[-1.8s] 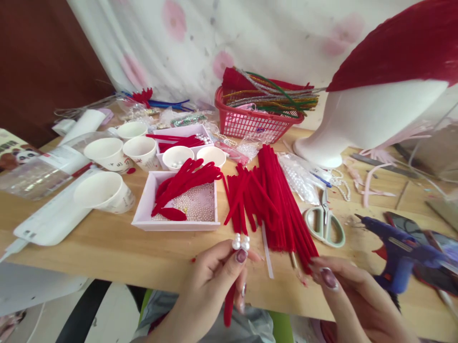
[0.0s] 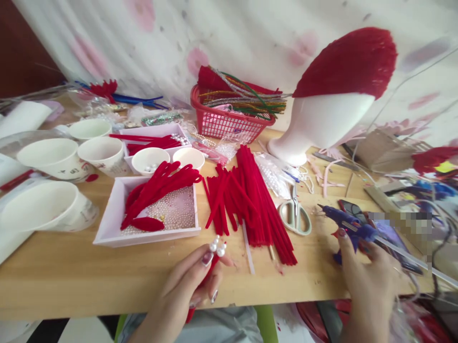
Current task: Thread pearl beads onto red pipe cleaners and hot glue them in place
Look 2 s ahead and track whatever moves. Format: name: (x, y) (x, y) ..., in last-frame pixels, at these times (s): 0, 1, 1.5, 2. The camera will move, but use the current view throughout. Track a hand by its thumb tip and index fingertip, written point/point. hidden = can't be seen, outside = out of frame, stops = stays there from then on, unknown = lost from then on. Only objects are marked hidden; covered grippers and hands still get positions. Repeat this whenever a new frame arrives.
pair of red pipe cleaners tipped with stacked pearls: (207, 273) (194, 275) (194, 278) (193, 285)
blue hot glue gun: (352, 232) hidden hidden (296, 306)
left hand: (218, 248)/(230, 269) (212, 268)/(222, 277) (203, 274)/(215, 283) (186, 279)/(208, 283)

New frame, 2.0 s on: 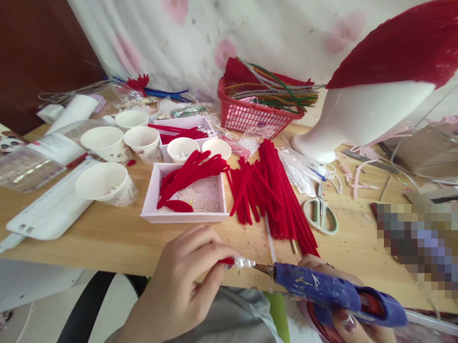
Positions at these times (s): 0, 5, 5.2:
pair of red pipe cleaners tipped with stacked pearls: (225, 261) hidden (222, 248)
blue hot glue gun: (329, 293) (396, 242) (395, 236)
right hand: (340, 313)/(310, 285) (371, 227)/(362, 235) (372, 234)/(384, 245)

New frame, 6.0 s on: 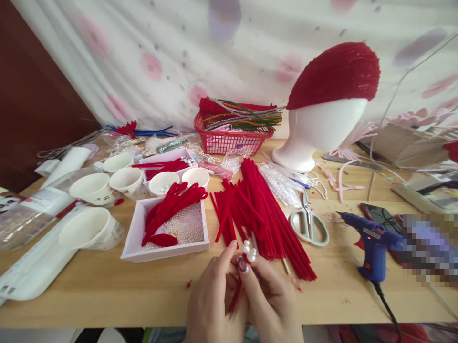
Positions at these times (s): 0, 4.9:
left hand: (239, 279)/(236, 244) (216, 258)/(224, 262)

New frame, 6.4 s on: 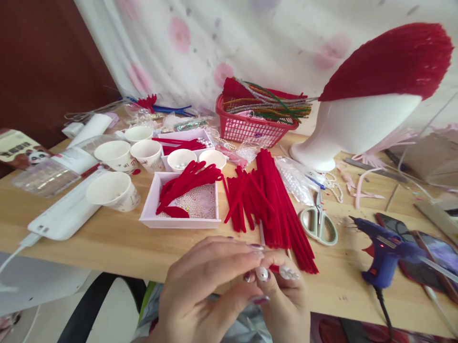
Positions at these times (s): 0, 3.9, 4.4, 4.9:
pair of red pipe cleaners tipped with stacked pearls: (272, 276) (223, 114) hidden hidden
left hand: (252, 276)/(261, 258) (238, 118)/(232, 117) unknown

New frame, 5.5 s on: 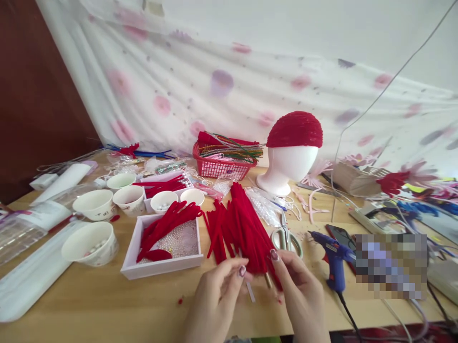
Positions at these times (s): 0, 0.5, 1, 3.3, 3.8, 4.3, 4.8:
pair of short red pipe cleaners: hidden hidden (233, 265) hidden hidden (224, 224) (220, 216)
large white pearl bead: hidden hidden hidden (149, 191) (188, 206) (199, 202) (200, 203)
left hand: (247, 266)/(252, 268) (241, 264)/(244, 267) (229, 252)/(231, 261) (150, 187)/(158, 175) (195, 193)/(198, 202) (201, 185)/(196, 214) (200, 186)/(195, 213)
right hand: (272, 255)/(266, 264) (246, 263)/(245, 283) (242, 257)/(236, 268) unknown

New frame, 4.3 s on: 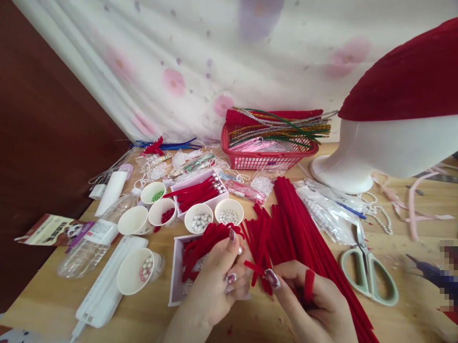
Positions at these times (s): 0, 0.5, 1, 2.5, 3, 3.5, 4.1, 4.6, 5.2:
pair of short red pipe cleaners: (279, 280) (274, 275) (273, 273) (277, 293) (278, 291) (278, 292) (277, 280) (293, 278) (304, 288)
large white pearl bead: (240, 250) (242, 254) (241, 254) (262, 294) (263, 292) (262, 291) (269, 271) (283, 272) (291, 274)
large white pearl bead: hidden hidden hidden (252, 252) (260, 254) (262, 261) (272, 262) (291, 263) (305, 274)
left hand: (242, 233)/(237, 258) (240, 235)/(236, 259) (240, 236)/(233, 263) (252, 242)/(257, 251) (263, 252)/(264, 245) (270, 257)/(270, 256) (230, 219)/(241, 217) (245, 217)/(240, 209) (269, 240)/(260, 227)
right hand: (268, 273)/(266, 296) (267, 268)/(265, 292) (266, 266)/(270, 298) (270, 275)/(268, 306) (270, 272)/(269, 300) (271, 272)/(266, 297) (283, 272)/(264, 271) (303, 278)/(278, 263) (304, 284)/(288, 309)

